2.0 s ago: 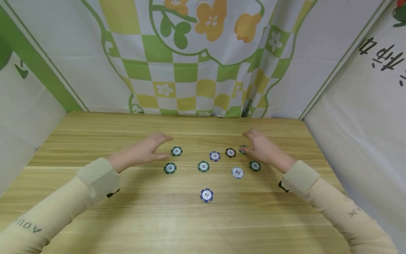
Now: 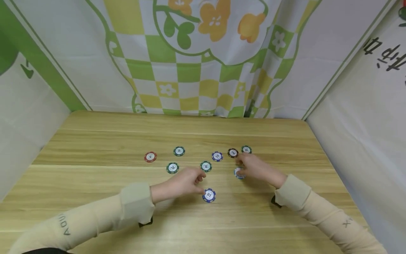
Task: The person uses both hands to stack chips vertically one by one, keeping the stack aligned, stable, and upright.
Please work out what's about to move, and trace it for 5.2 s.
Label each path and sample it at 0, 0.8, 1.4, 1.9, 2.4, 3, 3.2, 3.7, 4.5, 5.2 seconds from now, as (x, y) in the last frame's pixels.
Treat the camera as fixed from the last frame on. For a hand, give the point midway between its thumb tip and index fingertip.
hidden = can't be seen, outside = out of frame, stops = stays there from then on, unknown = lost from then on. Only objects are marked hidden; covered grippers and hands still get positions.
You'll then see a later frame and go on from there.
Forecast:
light blue and white 10 poker chip: (239, 173) (239, 172) (239, 172) (239, 173) (239, 178) (237, 185) (233, 187) (226, 191) (217, 194) (214, 194)
left hand: (200, 183) (203, 192) stops
right hand: (230, 166) (230, 171) (231, 172) (230, 172) (231, 173) (230, 179) (228, 180) (222, 184) (215, 188) (212, 188)

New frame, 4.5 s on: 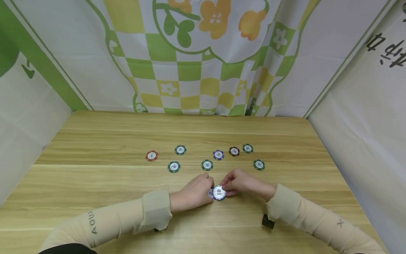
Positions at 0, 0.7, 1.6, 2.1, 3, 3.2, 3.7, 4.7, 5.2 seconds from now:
right hand: (216, 186) (213, 187) (211, 189) (211, 188) (223, 174) (225, 170) (236, 162) (245, 156) (249, 159)

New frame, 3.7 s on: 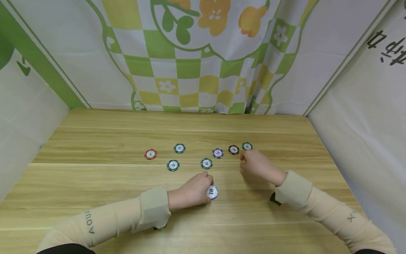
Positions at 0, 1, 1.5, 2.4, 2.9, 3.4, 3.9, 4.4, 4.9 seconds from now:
green poker chip: (259, 163) (259, 163) (258, 163) (258, 164) (258, 166) (256, 170) (251, 172) (245, 175) (240, 179)
right hand: (235, 160) (244, 155) (248, 157) (248, 160) (251, 162) (250, 165) (245, 167) (240, 169) (235, 172)

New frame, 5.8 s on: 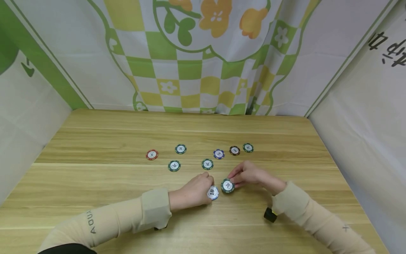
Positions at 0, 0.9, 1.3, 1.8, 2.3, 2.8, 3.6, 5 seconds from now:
green poker chip: (228, 186) (219, 189) (216, 191) (215, 193) stops
right hand: (224, 179) (216, 183) (213, 184) (213, 185) (211, 186) (211, 186) (222, 173) (242, 144)

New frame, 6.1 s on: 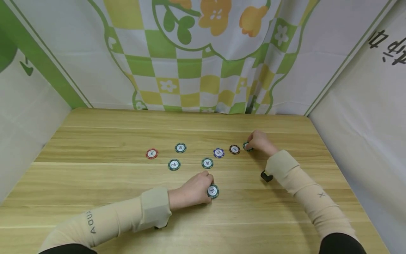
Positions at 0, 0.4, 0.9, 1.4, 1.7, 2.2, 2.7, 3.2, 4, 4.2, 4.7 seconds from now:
green poker chip: (248, 146) (248, 146) (249, 148) (248, 149) (248, 150) (248, 154) (245, 160) (240, 164) (230, 172) (227, 175) (221, 182)
right hand: (241, 145) (242, 146) (243, 148) (242, 147) (242, 147) (243, 150) (240, 155) (236, 159) (226, 166) (223, 169) (219, 177)

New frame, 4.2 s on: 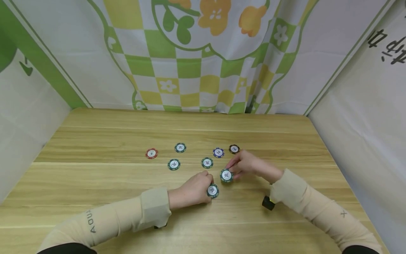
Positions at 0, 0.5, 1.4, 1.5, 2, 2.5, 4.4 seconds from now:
green poker chip: (226, 175) (221, 182) (215, 190) stops
right hand: (223, 169) (219, 176) (213, 184) (213, 184) (212, 184) (211, 184) (225, 151)

